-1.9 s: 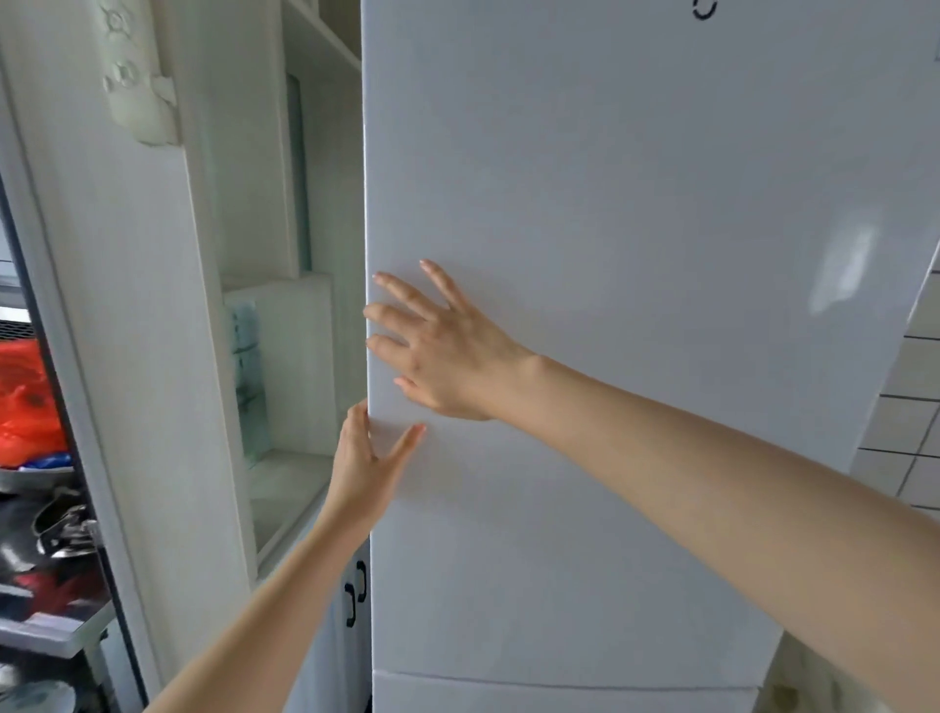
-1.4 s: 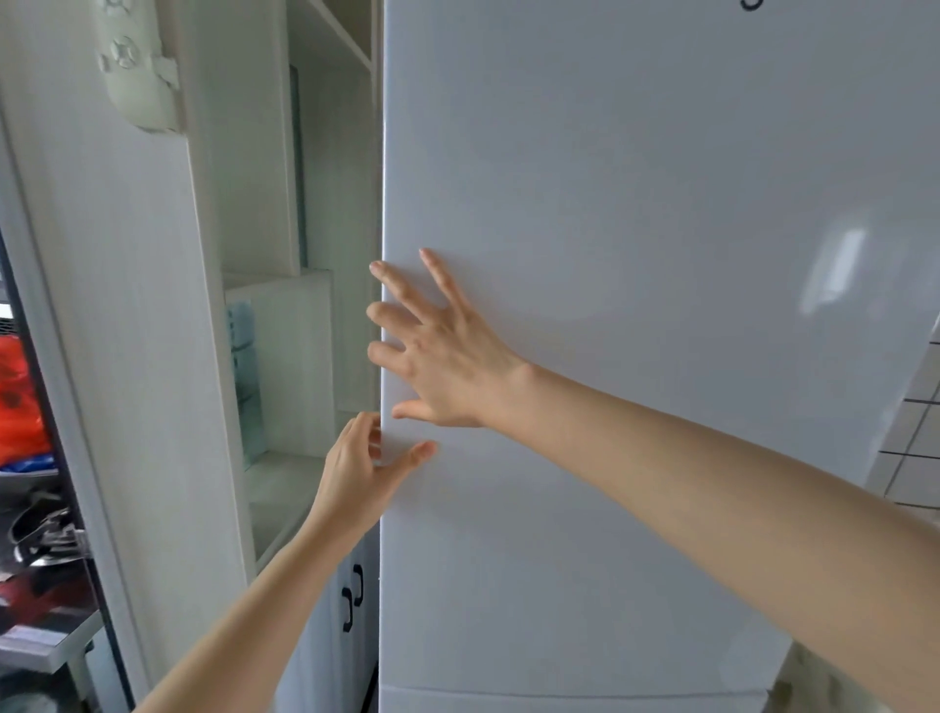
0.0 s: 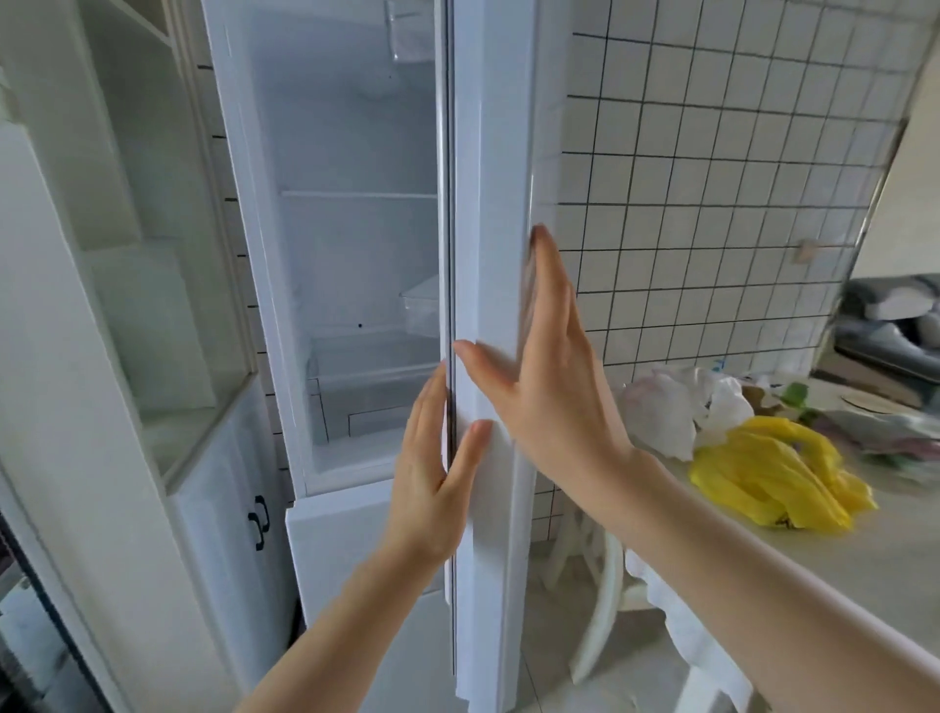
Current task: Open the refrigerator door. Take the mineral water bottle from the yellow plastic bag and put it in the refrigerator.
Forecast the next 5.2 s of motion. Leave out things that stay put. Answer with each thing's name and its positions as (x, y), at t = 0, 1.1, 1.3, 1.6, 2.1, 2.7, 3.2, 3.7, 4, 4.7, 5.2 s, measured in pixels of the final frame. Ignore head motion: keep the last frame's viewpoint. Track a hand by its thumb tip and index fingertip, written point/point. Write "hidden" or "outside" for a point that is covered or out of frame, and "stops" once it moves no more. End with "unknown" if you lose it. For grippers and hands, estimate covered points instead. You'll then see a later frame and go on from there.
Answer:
white upper refrigerator door: (496, 279) (754, 343) (748, 358) (739, 353) (748, 366) (731, 391) (731, 391) (731, 391) (731, 391) hidden hidden
left hand: (481, 417)/(454, 357) (840, 461)/(806, 401) (847, 454)/(807, 403) (851, 432)/(811, 392) (837, 433)/(805, 406) (858, 477)/(845, 445) (898, 495)/(901, 477) (877, 469)/(868, 467) (854, 481)/(844, 474) (813, 462)/(817, 468) (755, 449)/(751, 456)
right hand: (461, 336)/(544, 228) (867, 423)/(864, 412) (860, 433)/(859, 427) (855, 423)/(847, 417) (864, 435)/(833, 437) (876, 454)/(850, 449) (904, 488)/(887, 486) (895, 452)/(885, 452) (851, 457)/(844, 460) (853, 486)/(846, 477) (843, 436)/(842, 439)

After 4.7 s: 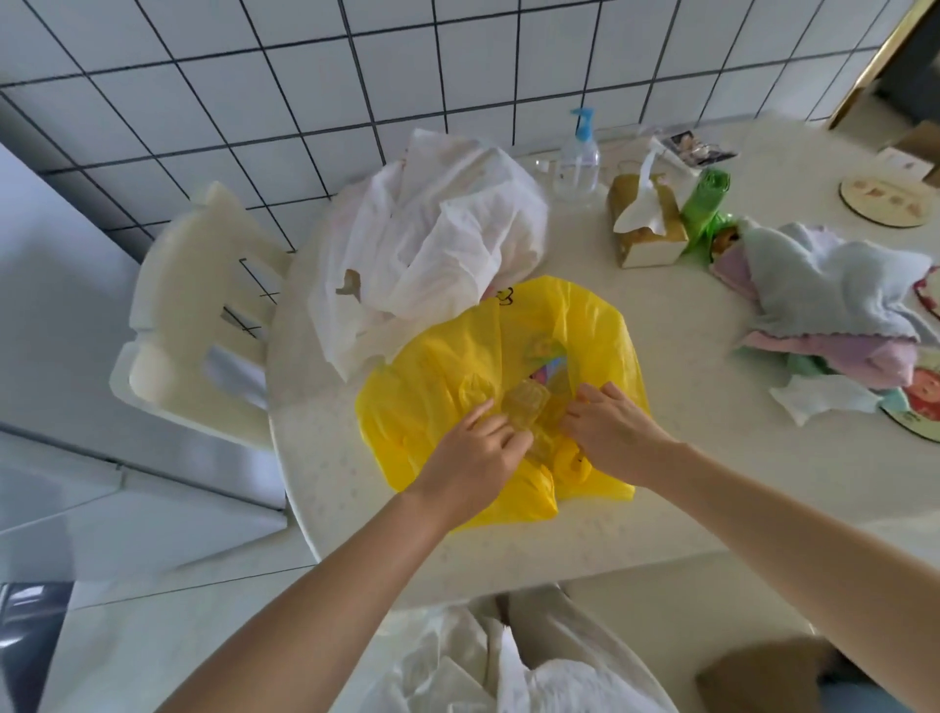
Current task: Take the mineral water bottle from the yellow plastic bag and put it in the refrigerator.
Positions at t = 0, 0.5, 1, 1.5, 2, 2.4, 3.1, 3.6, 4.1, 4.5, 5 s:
yellow plastic bag: (507, 397) (530, 406) (525, 400) (509, 397) (507, 392) (520, 389) (526, 395) (530, 398) (518, 391) stops
blue water bottle with colorful purple label: hidden (542, 358) (542, 358) (542, 358) (542, 358) (542, 358) (542, 358) (542, 358) (542, 358) (521, 350) (535, 351)
left hand: (494, 447)/(514, 447) (396, 406)/(395, 413) (427, 378)/(419, 368) (390, 384)/(393, 312) (353, 369)/(374, 341) (435, 326)/(444, 312) (543, 297)/(533, 275) (514, 314)/(508, 304) (486, 352)/(485, 330) (464, 345)/(429, 336) (486, 330)/(438, 311)
right hand: (600, 463)/(589, 450) (644, 359)/(646, 360) (553, 346)/(549, 311) (542, 293)/(543, 293) (538, 315)/(538, 269) (580, 305)/(579, 278) (612, 308)/(626, 292) (630, 332)/(630, 306) (548, 354)/(550, 323) (513, 353)/(532, 323) (520, 354)/(549, 322)

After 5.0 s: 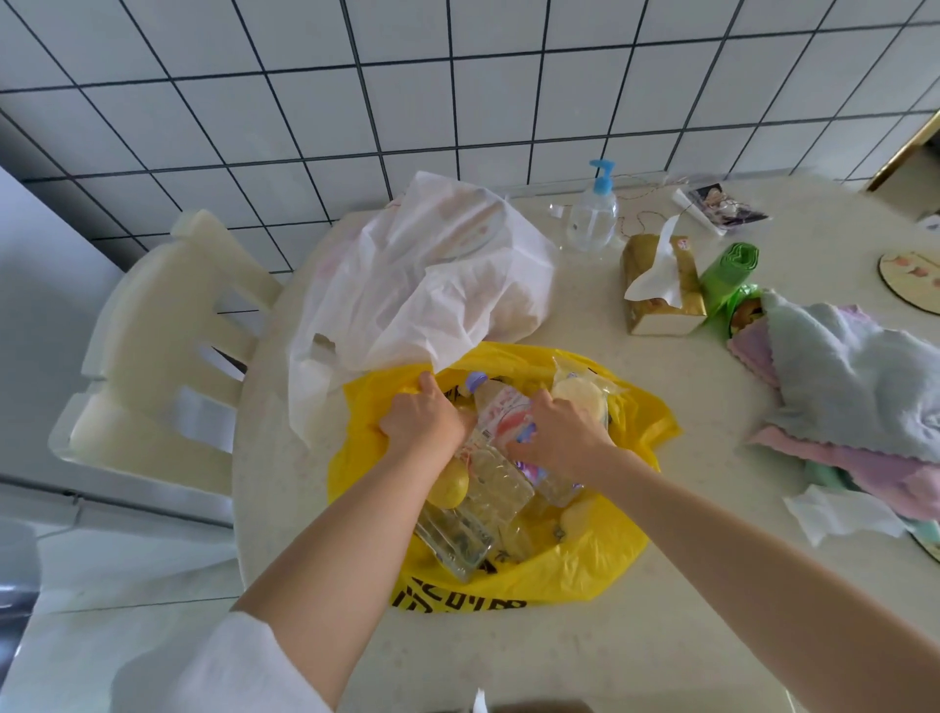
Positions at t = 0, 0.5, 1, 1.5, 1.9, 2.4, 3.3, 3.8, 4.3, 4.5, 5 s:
water bottle with white cap and white label: (488, 470) (495, 445) (516, 434) (468, 518) outside outside outside outside outside outside outside
blue water bottle with colorful purple label: (521, 434) (563, 415) (582, 426) (580, 479) (471, 661) outside outside outside outside outside outside
left hand: (469, 406)/(419, 377) (514, 406)/(493, 361) (543, 404)/(514, 342) (443, 476)/(446, 461) (322, 701)/(352, 648) outside outside outside outside outside outside
right hand: (502, 442)/(540, 404) (542, 412)/(580, 392) (564, 420)/(591, 407) (582, 478)/(576, 476) outside/(449, 644) outside outside outside outside outside outside

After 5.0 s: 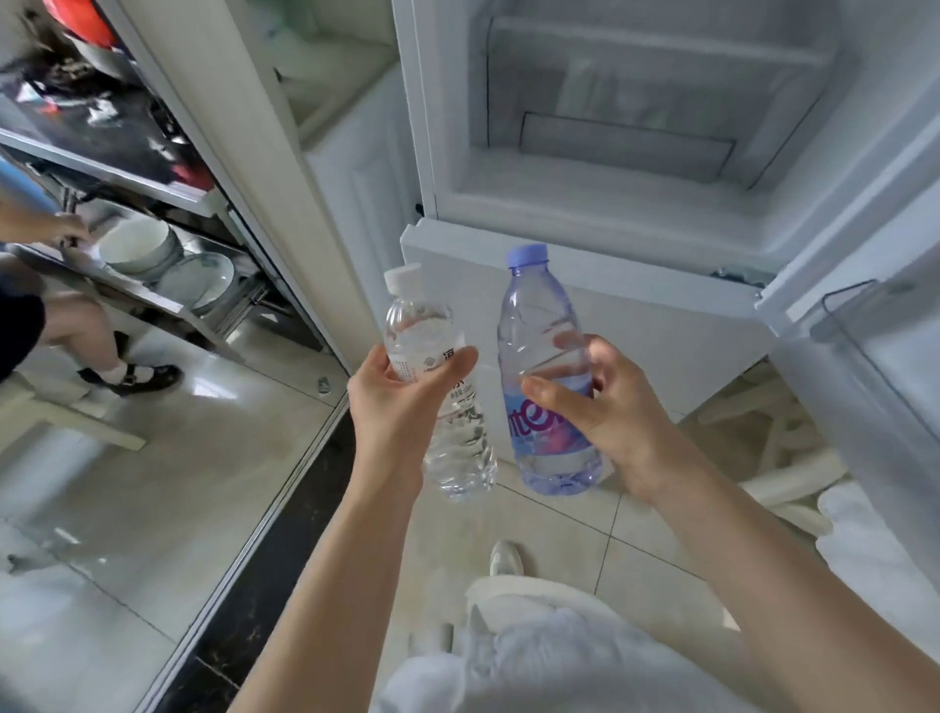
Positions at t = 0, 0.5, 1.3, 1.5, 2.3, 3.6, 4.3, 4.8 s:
water bottle with white cap and white label: (438, 385) (513, 89) outside outside outside outside outside outside
blue water bottle with colorful purple label: (546, 375) (636, 182) outside outside outside outside outside outside
left hand: (475, 358)/(444, 340) (551, 95)/(526, 77) outside outside outside outside outside outside
right hand: (523, 385)/(544, 352) (605, 115)/(644, 107) outside outside outside outside outside outside

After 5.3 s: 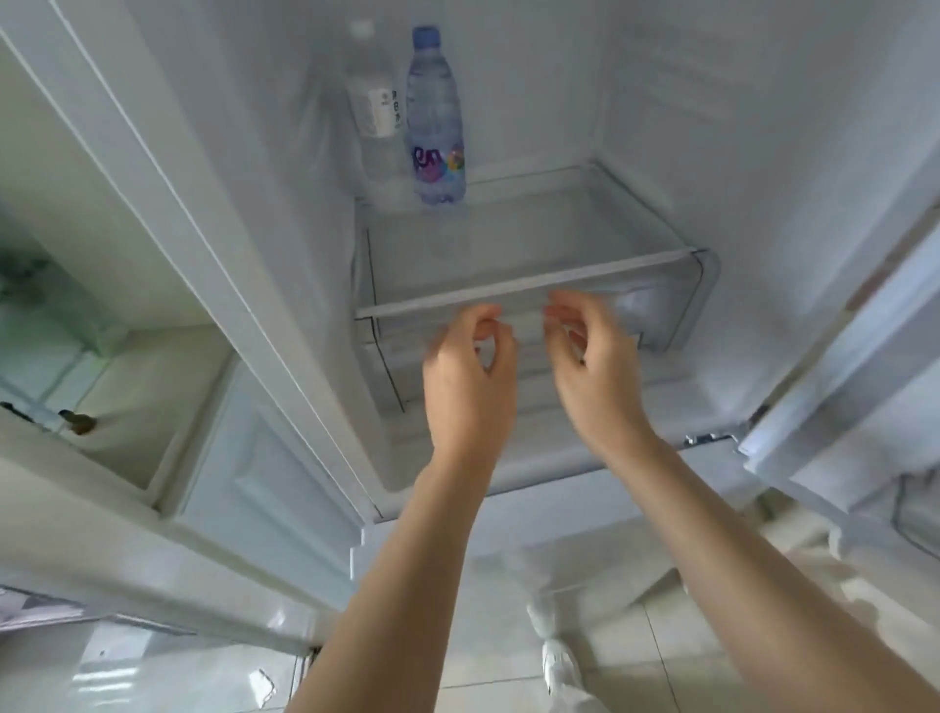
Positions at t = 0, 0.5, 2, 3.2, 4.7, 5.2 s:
left hand: (500, 327)/(498, 311) (625, 712)/(636, 693) outside outside outside outside
right hand: (553, 323)/(551, 302) outside/(766, 706) outside outside outside outside

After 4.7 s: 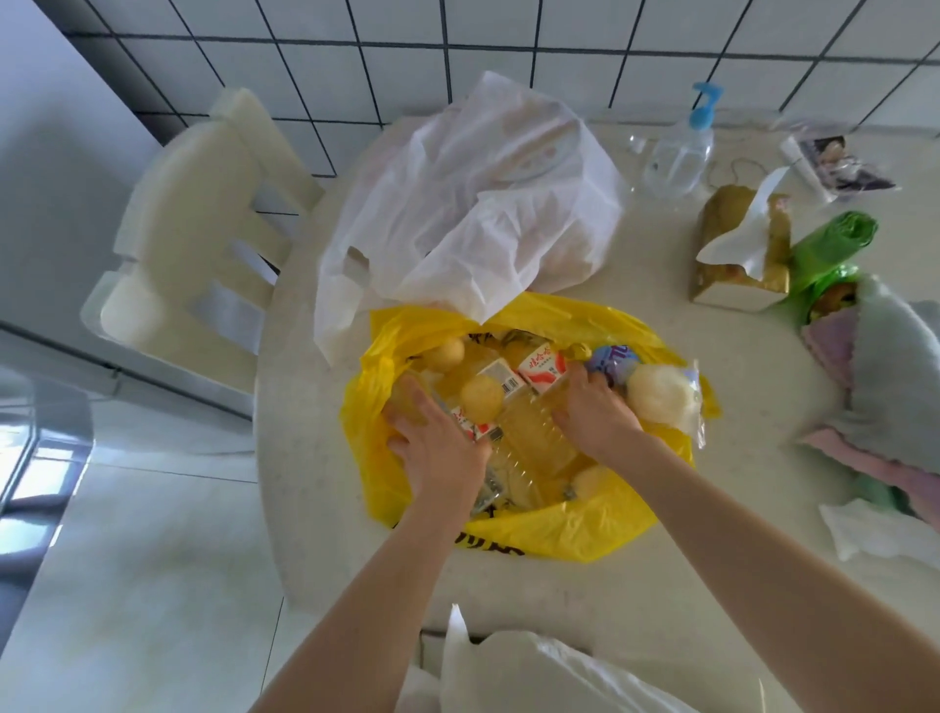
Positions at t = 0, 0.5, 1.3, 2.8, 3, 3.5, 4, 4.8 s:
slim water bottle with blue cap: (463, 448) (456, 453) (461, 477) outside outside outside outside outside
water bottle with red and white label: (558, 390) (558, 393) (562, 445) outside outside outside outside outside
left hand: (493, 435)/(402, 376) (486, 421)/(393, 368) (459, 466)/(475, 442) outside outside outside outside outside
right hand: (558, 407)/(575, 366) (546, 399)/(573, 354) (553, 455)/(575, 425) outside outside outside outside outside

